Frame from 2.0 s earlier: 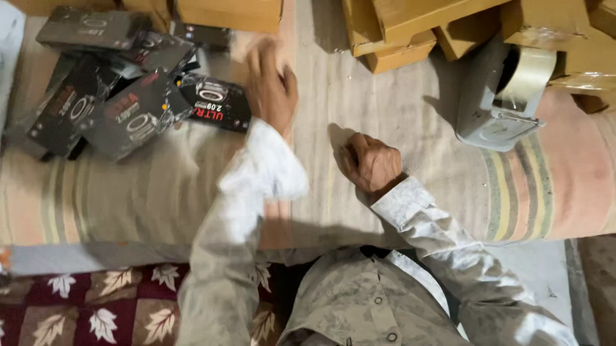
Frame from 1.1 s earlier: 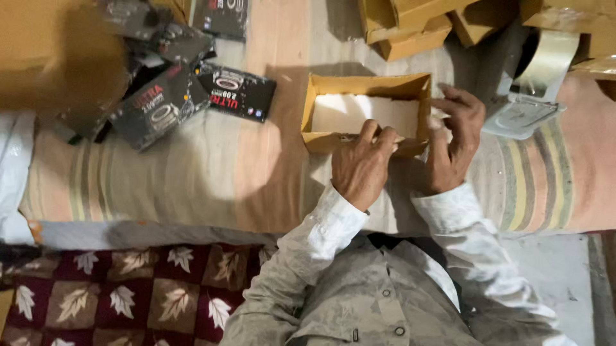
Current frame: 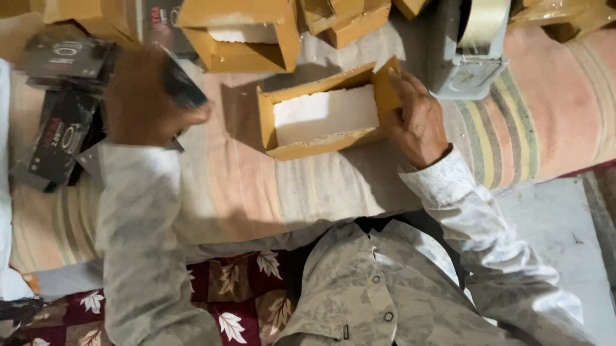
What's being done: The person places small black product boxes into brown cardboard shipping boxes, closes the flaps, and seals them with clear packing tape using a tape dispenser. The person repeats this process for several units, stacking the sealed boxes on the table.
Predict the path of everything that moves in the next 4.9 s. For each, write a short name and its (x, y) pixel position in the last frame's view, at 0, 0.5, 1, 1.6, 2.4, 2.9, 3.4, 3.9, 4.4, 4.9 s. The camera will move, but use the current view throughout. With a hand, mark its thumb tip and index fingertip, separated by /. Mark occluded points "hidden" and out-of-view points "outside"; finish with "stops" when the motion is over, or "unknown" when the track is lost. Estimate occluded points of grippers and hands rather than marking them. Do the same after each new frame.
brown cardboard shipping box: (325, 113) (333, 107) (310, 115) (310, 115) (314, 109) (305, 117) (304, 121) (302, 117) (316, 115) (307, 120)
black smartwatch box: (166, 82) (336, 96) (349, 126) (320, 138) (318, 113) (310, 117) (314, 118) (308, 115) (320, 117) (305, 125)
left hand: (212, 115)/(174, 41) (362, 140)/(370, 42) (344, 171)/(349, 112) (346, 181)/(361, 133) (337, 149)/(337, 109) (323, 157)/(353, 96) (337, 150)/(346, 101) (334, 146)/(338, 105) (313, 142)/(306, 129) (310, 165)/(292, 122)
right hand: (402, 111)/(396, 69) (393, 108)/(392, 67) (357, 91)/(340, 59) (338, 88)/(351, 71) (374, 90)/(370, 60) (368, 117)/(385, 58) (364, 116)/(378, 60) (359, 121)/(378, 63) (391, 100)/(398, 69) (353, 138)/(357, 130)

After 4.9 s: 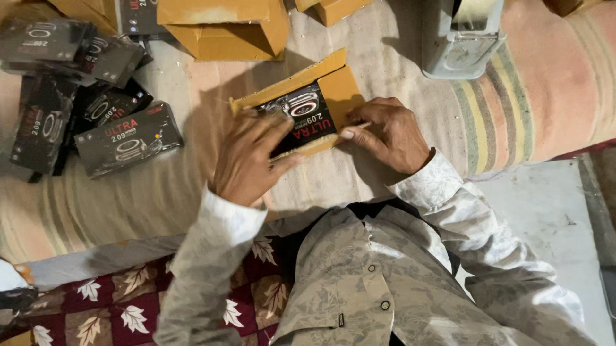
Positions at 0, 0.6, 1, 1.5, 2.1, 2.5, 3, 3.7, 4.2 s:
brown cardboard shipping box: (296, 113) (305, 113) (308, 108) (323, 99) (340, 88) (328, 86) (329, 84) (327, 81) (320, 111)
black smartwatch box: (294, 119) (305, 112) (305, 112) hidden hidden hidden hidden hidden hidden
strip of clear tape: hidden hidden hidden hidden hidden hidden (469, 45) (455, 78) (455, 128)
left hand: (302, 160)/(283, 116) (276, 152)/(259, 130) (282, 123)/(236, 89) (295, 92)/(288, 79) (402, 102)/(379, 55) (425, 77)/(389, 50) (411, 74)/(388, 52) (432, 69)/(391, 50) (335, 57)/(310, 61)
right hand: (345, 131)/(350, 122) (355, 139)/(345, 121) (347, 102)/(353, 69) (357, 107)/(356, 90) (426, 115)/(429, 105) (462, 23)/outside (482, 33)/(511, 15) (460, 67)/(458, 79) (455, 109)/(456, 121)

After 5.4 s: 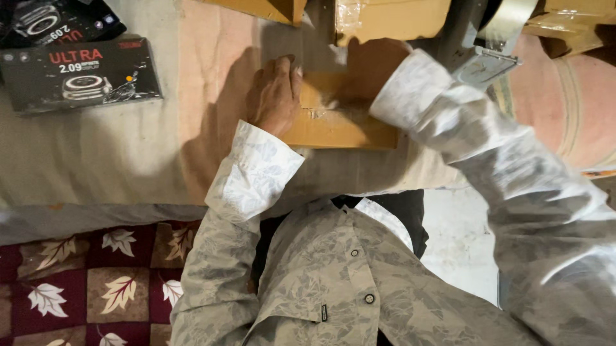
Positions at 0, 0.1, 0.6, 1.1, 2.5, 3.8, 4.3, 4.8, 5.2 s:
brown cardboard shipping box: (339, 110) (338, 112) (334, 115) (329, 112) (334, 101) (328, 98) (307, 111) (318, 111) (328, 114)
strip of clear tape: (332, 108) (336, 110) (345, 117) (335, 106) hidden hidden hidden hidden hidden
left hand: (297, 71)/(291, 62) (297, 71)/(290, 62) (274, 74)/(277, 65) (271, 71)/(277, 72) (325, 62)/(315, 53) (304, 59)/(278, 55) (393, 163)/(382, 162) (283, 127)/(268, 95) (315, 97)/(287, 71)
right hand: (337, 104)/(363, 59) (354, 104)/(391, 78) (274, 188)/(291, 105) (329, 157)/(368, 74) (326, 79)/(339, 61) (336, 124)/(371, 88) (281, 87)/(289, 78) (272, 127)/(268, 115) (343, 86)/(368, 68)

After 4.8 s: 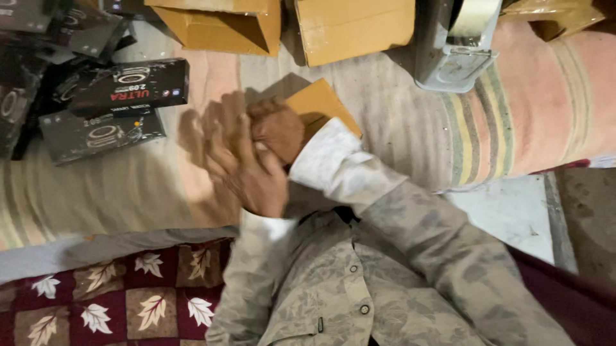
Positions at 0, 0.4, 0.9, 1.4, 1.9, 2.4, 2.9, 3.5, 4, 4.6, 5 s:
brown cardboard shipping box: (303, 125) (311, 127) (299, 128) (286, 116) (297, 97) (275, 145) (281, 118) (356, 7) outside stops
brown cardboard shipping box: (219, 23) (219, 23) (219, 23) (219, 23) (219, 23) (219, 23) (219, 23) (219, 23) (213, 14) (272, 84) (295, 107)
left hand: (261, 146)/(244, 119) (293, 114)/(266, 93) (290, 109)/(262, 89) (273, 107)/(250, 85) (284, 134)/(266, 124) (242, 116)/(243, 107) (246, 137)/(247, 117) (283, 155)/(283, 128) (278, 32)/(239, 18) (348, 100)/(341, 93) (344, 61)/(338, 92)
right hand: (257, 146)/(253, 135) (317, 101)/(342, 81) (322, 117)/(341, 79) (326, 101)/(356, 60) (308, 121)/(321, 95) (312, 138)/(319, 108) (344, 140)/(354, 109) (392, 8)/(381, 10) (314, 143)/(313, 134) (323, 167)/(363, 113) (334, 147)/(367, 98)

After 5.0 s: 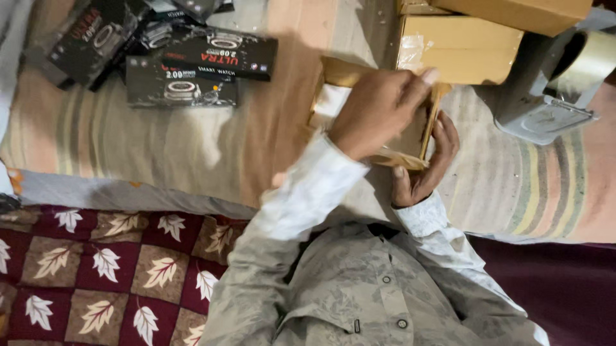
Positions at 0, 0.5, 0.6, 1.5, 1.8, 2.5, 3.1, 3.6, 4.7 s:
brown cardboard shipping box: (377, 111) (374, 107) (374, 106) (365, 108) (353, 111) (359, 114) (359, 121) (333, 76) (335, 87)
black smartwatch box: (220, 53) (217, 55) (217, 52) (359, 123) (352, 120) (357, 109) hidden hidden hidden
left hand: (427, 79)/(409, 107) (245, 93)/(259, 21) (246, 88)/(260, 16) (366, 151)/(365, 114) (352, 135)/(328, 122) (336, 117)/(314, 64) (357, 78)/(352, 69) (411, 114)/(377, 71) (494, 117)/(479, 112)
right hand: (393, 158)/(438, 118) (405, 160)/(408, 129) (404, 145)/(409, 130) (430, 138)/(429, 107) (434, 138)/(440, 107) (401, 136)/(443, 81) (358, 176)/(384, 138) (509, 107)/(537, 93) (543, 123)/(545, 125)

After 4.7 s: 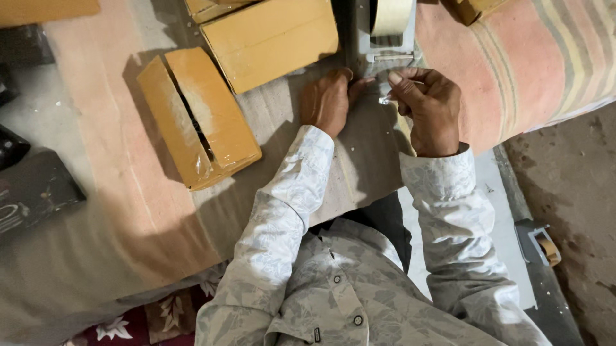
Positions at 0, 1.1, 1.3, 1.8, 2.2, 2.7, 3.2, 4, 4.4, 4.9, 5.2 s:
brown cardboard shipping box: (198, 117) (231, 136) (243, 134) (243, 139) (249, 139) (254, 139) (244, 147) (259, 146) (261, 144) (250, 153) (237, 140)
strip of clear tape: (387, 88) (270, 259) (181, 194) (171, 194) (180, 187) (195, 185) (167, 206) hidden hidden (115, 261) (115, 261)
left hand: (364, 80)/(349, 80) (211, 123)/(160, 88) (198, 142)/(146, 124) (192, 150)/(149, 132) (185, 152)/(153, 132) (170, 160)/(151, 135) (205, 144)/(171, 124) (203, 123)/(204, 126) (213, 127)/(219, 120) (245, 201)/(203, 155) (226, 201)/(190, 160)
right hand: (397, 79)/(401, 77) (309, 174)/(299, 118) (249, 164)/(213, 109) (220, 138)/(183, 99) (253, 143)/(265, 112) (196, 227)/(174, 146) (235, 211)/(228, 118) (220, 145)/(220, 129) (219, 128)/(231, 123) (260, 216)/(234, 156) (269, 180)/(236, 142)

